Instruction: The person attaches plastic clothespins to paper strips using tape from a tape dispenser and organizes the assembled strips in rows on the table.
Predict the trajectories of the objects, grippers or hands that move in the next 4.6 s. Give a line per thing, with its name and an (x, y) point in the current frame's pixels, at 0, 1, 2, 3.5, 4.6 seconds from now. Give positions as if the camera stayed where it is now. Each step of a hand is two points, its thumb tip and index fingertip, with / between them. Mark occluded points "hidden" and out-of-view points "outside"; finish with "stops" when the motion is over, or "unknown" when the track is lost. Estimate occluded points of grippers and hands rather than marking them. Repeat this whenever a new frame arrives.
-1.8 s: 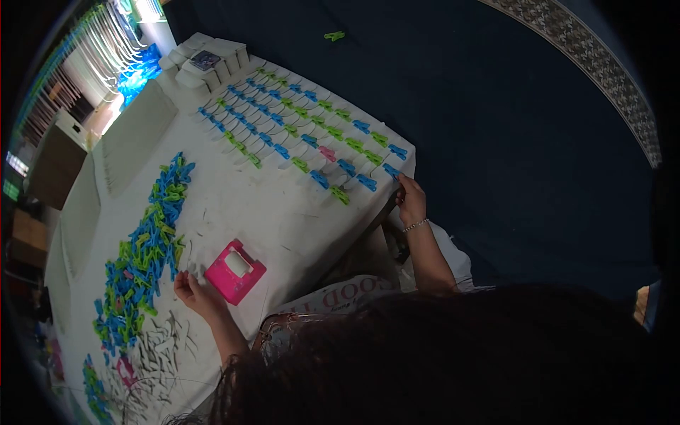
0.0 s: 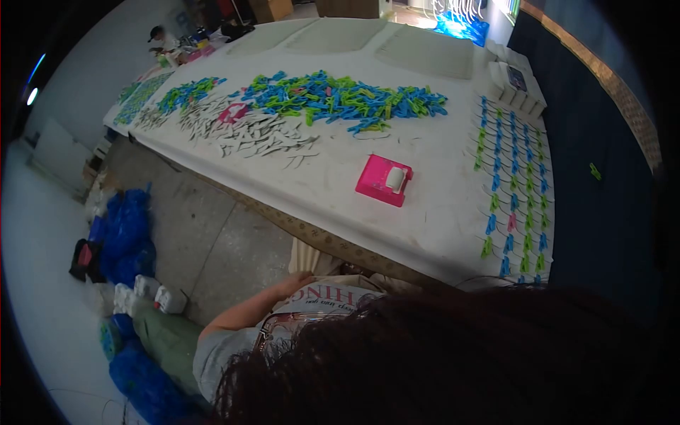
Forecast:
pink tape dispenser: (384, 180) (384, 179) (369, 193) stops
white paper strip: hidden (308, 145) (368, 174) (367, 179) (362, 151)
left hand: (313, 284)/(314, 280) (293, 154)/(292, 152) (355, 161)/(356, 155) (359, 169)/(361, 152) (354, 166)/(353, 153)
right hand: (381, 292)/(382, 291) (389, 202)/(409, 157) (380, 180)/(380, 174) (378, 183)/(377, 168) (392, 144)/(395, 133)

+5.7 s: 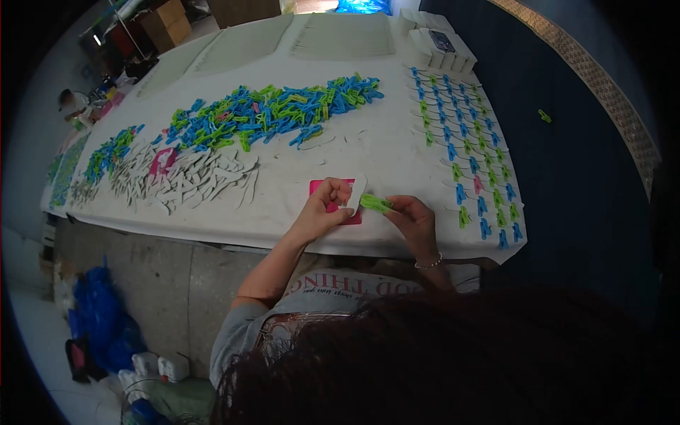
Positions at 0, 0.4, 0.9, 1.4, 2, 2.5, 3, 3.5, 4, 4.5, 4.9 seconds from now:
white paper strip: (357, 193) (367, 193) (440, 237) (472, 226) (470, 220) (481, 197) (465, 156) (465, 156) (367, 137) hidden hidden
green clothespin: (374, 203) (377, 202) (453, 245) (479, 234) (476, 229) (488, 204) (476, 159) (477, 160) (386, 143) (333, 150) (265, 161)
left hand: (352, 213)/(348, 191) (359, 215)/(357, 190) (311, 154)/(312, 142) (309, 155)/(310, 145) (309, 155)/(310, 145) (310, 155)/(310, 145) (310, 153)/(310, 144) (310, 153)/(310, 144) (351, 166)/(358, 155) (332, 155)/(343, 146) (267, 161)/(272, 153)
right hand: (387, 213)/(388, 199) (387, 213)/(390, 198) (458, 254)/(451, 255) (479, 248)/(474, 242) (479, 242)/(472, 236) (492, 218)/(484, 212) (481, 169)/(474, 168) (481, 169)/(474, 170) (402, 157)/(392, 159) (399, 170)/(400, 171) (457, 171)/(458, 173)

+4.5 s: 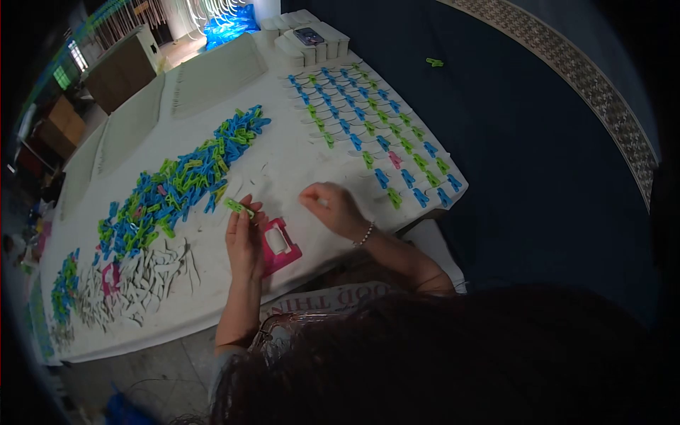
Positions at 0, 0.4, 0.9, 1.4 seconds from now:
green clothespin: (239, 208) (191, 241) (193, 238) (195, 237)
left hand: (240, 213)/(247, 198) (192, 241)/(193, 231) stops
right hand: (308, 196)/(309, 195) (368, 159)/(370, 160) (368, 159)/(370, 163) (384, 176)/(385, 173)

